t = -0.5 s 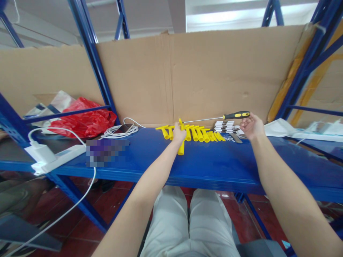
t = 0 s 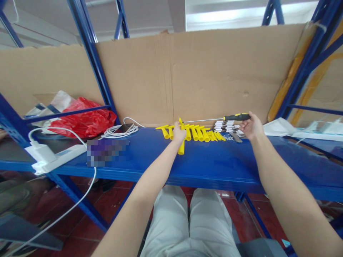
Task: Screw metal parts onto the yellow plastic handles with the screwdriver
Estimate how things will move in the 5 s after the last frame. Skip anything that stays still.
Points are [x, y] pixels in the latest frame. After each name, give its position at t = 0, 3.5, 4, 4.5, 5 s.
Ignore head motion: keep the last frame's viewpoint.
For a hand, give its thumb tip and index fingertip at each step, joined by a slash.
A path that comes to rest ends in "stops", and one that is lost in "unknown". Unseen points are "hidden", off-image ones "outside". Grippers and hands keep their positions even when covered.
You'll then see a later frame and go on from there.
black and yellow screwdriver: [225, 119] [215, 142] stops
yellow plastic scraper handle: [181, 138] [184, 144] stops
left hand: [186, 126]/[182, 121] [187, 138]/[189, 130] stops
right hand: [248, 111]/[248, 117] [234, 129]/[234, 131] [230, 129]/[231, 129] unknown

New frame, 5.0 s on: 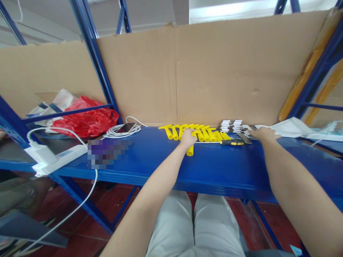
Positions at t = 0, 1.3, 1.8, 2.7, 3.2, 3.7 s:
yellow plastic scraper handle: [190, 146] [190, 146] [190, 146] [190, 146] [190, 146] [186, 130]
black and white card sleeve: hidden [224, 115] [207, 123] [202, 116] [207, 115] [205, 115]
left hand: [192, 139]/[196, 131] [192, 126]/[196, 127] [197, 124]/[195, 125] [193, 123]/[193, 124] [192, 137]/[190, 135] [187, 125]/[186, 126]
right hand: [246, 129]/[259, 129] [237, 117]/[229, 113] [216, 125]/[209, 120] [211, 120]/[211, 121] [215, 119]/[215, 121] [214, 118]/[215, 121]

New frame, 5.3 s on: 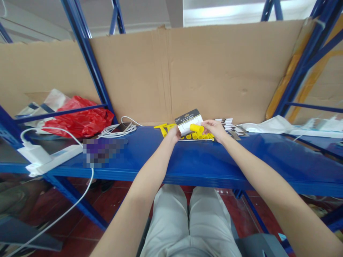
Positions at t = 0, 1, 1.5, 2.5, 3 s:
yellow plastic scraper handle: [194, 128] [202, 136] [199, 137] [204, 137] [208, 137]
black and white card sleeve: [189, 121] [193, 115] [197, 115] stops
left hand: [185, 122]/[186, 121] [185, 114]/[186, 117] [196, 124]/[186, 120] [200, 128]/[198, 121] [199, 128]/[198, 121]
right hand: [197, 122]/[201, 125] [200, 118]/[205, 122] [203, 119]/[208, 122] [197, 126]/[202, 122] [198, 128]/[197, 125]

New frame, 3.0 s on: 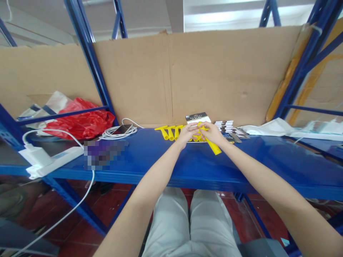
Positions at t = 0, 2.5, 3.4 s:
yellow plastic scraper handle: [209, 140] hidden [287, 141]
black and white card sleeve: [198, 119] [270, 129] [273, 129]
left hand: [200, 130]/[199, 123] [204, 145]/[208, 146] [182, 133]/[182, 129]
right hand: [199, 130]/[198, 128] [271, 132]/[267, 132] [230, 124]/[227, 121]

